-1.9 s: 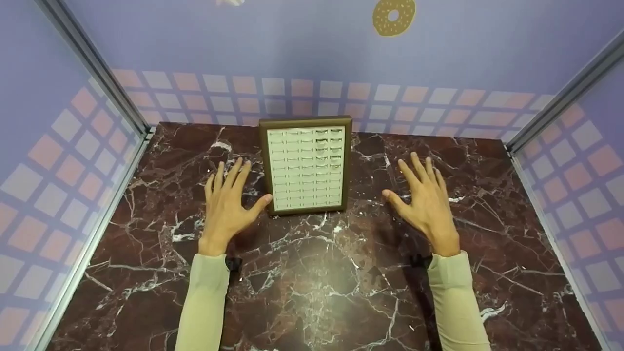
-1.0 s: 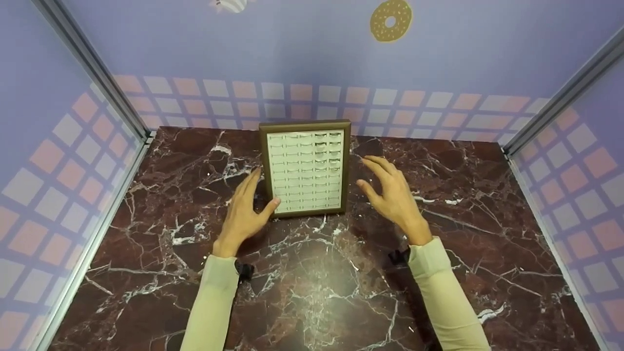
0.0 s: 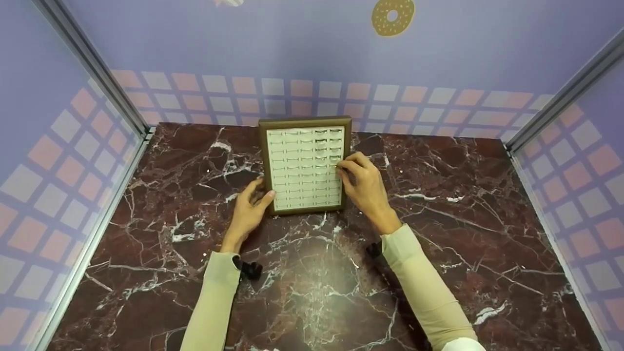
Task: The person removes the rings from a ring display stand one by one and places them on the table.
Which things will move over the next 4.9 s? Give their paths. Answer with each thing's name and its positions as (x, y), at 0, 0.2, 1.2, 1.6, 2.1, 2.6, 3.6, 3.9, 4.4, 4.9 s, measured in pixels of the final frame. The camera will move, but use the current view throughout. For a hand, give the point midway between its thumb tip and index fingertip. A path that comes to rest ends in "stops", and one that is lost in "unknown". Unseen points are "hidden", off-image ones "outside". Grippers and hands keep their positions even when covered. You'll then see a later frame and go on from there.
gold ring: (336, 166) (336, 166) (337, 167) (341, 169) (350, 174) (359, 182) (362, 197) stops
right hand: (334, 164) (334, 163) (335, 164) (340, 166) (351, 173) (358, 183) (360, 197) (362, 198) (364, 196) (355, 176)

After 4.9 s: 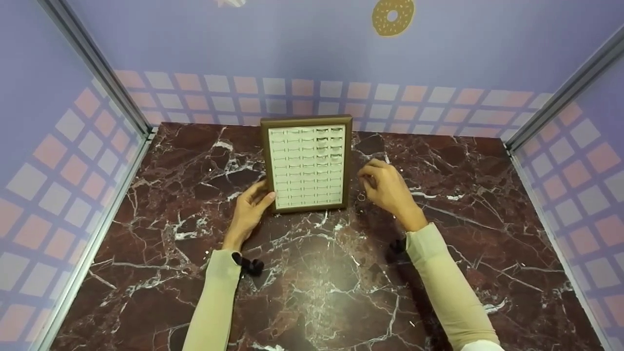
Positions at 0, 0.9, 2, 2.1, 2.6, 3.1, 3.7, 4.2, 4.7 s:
thin dark metal ring: (336, 156) (336, 156) (336, 156) (336, 156) (335, 155) (336, 156) (336, 154) (339, 156) (346, 168)
right hand: (356, 175) (335, 159) (331, 153) (332, 153) (332, 151) (333, 151) (334, 152) (338, 154) (345, 163)

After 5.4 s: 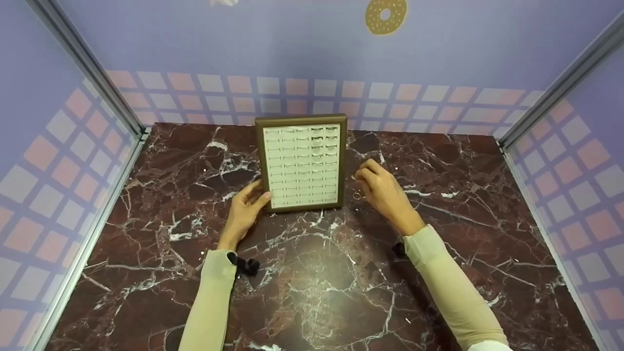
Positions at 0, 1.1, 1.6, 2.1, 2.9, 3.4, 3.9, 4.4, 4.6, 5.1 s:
thin dark metal ring: (353, 177) (366, 192) stops
right hand: (354, 175) (365, 190) (365, 193) (365, 194) (364, 184) (348, 165) (337, 151) (328, 144) stops

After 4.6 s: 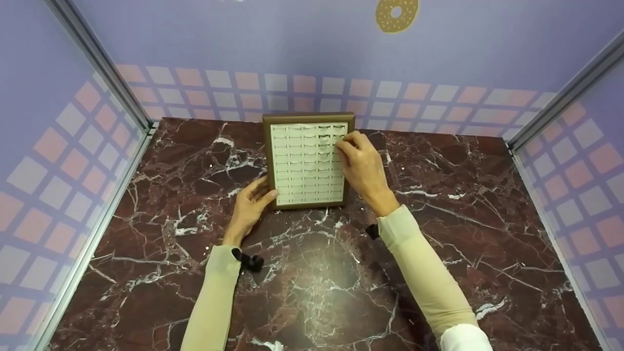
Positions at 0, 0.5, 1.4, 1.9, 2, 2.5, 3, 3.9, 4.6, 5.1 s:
silver ring: (337, 144) (338, 144) (339, 144) (340, 146) (340, 146) (348, 154) (356, 160) (376, 173) (382, 183) (382, 192)
right hand: (334, 143) (335, 141) (337, 142) (338, 144) (339, 145) (347, 151) (357, 159) (377, 173) (383, 183) (383, 188)

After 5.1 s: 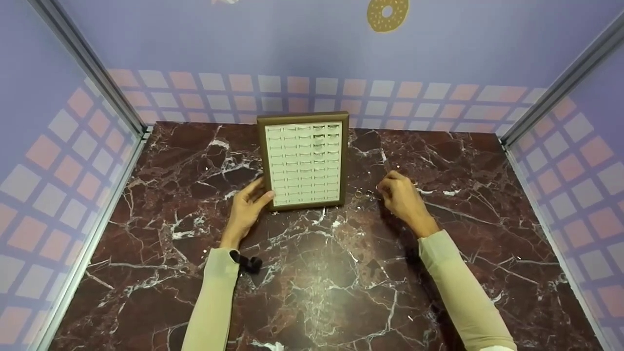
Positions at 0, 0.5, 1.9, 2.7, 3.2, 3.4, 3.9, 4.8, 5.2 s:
right hand: (379, 186) (381, 191) (380, 193) (370, 174) (354, 157) (349, 152) (342, 142) (330, 134) (330, 133)

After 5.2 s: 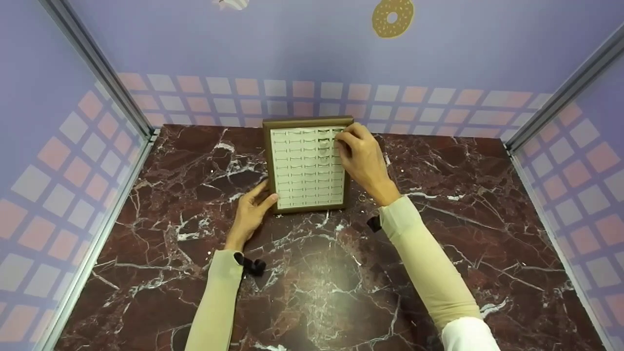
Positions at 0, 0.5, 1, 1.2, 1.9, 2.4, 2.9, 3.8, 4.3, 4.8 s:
dark patterned ring: (337, 139) (337, 139) (338, 139) (338, 140) (340, 141) (343, 144) (350, 155) (356, 172) (359, 180) (362, 185)
right hand: (335, 137) (337, 137) (337, 137) (337, 138) (337, 138) (342, 142) (348, 151) (355, 169) (358, 177) (360, 182)

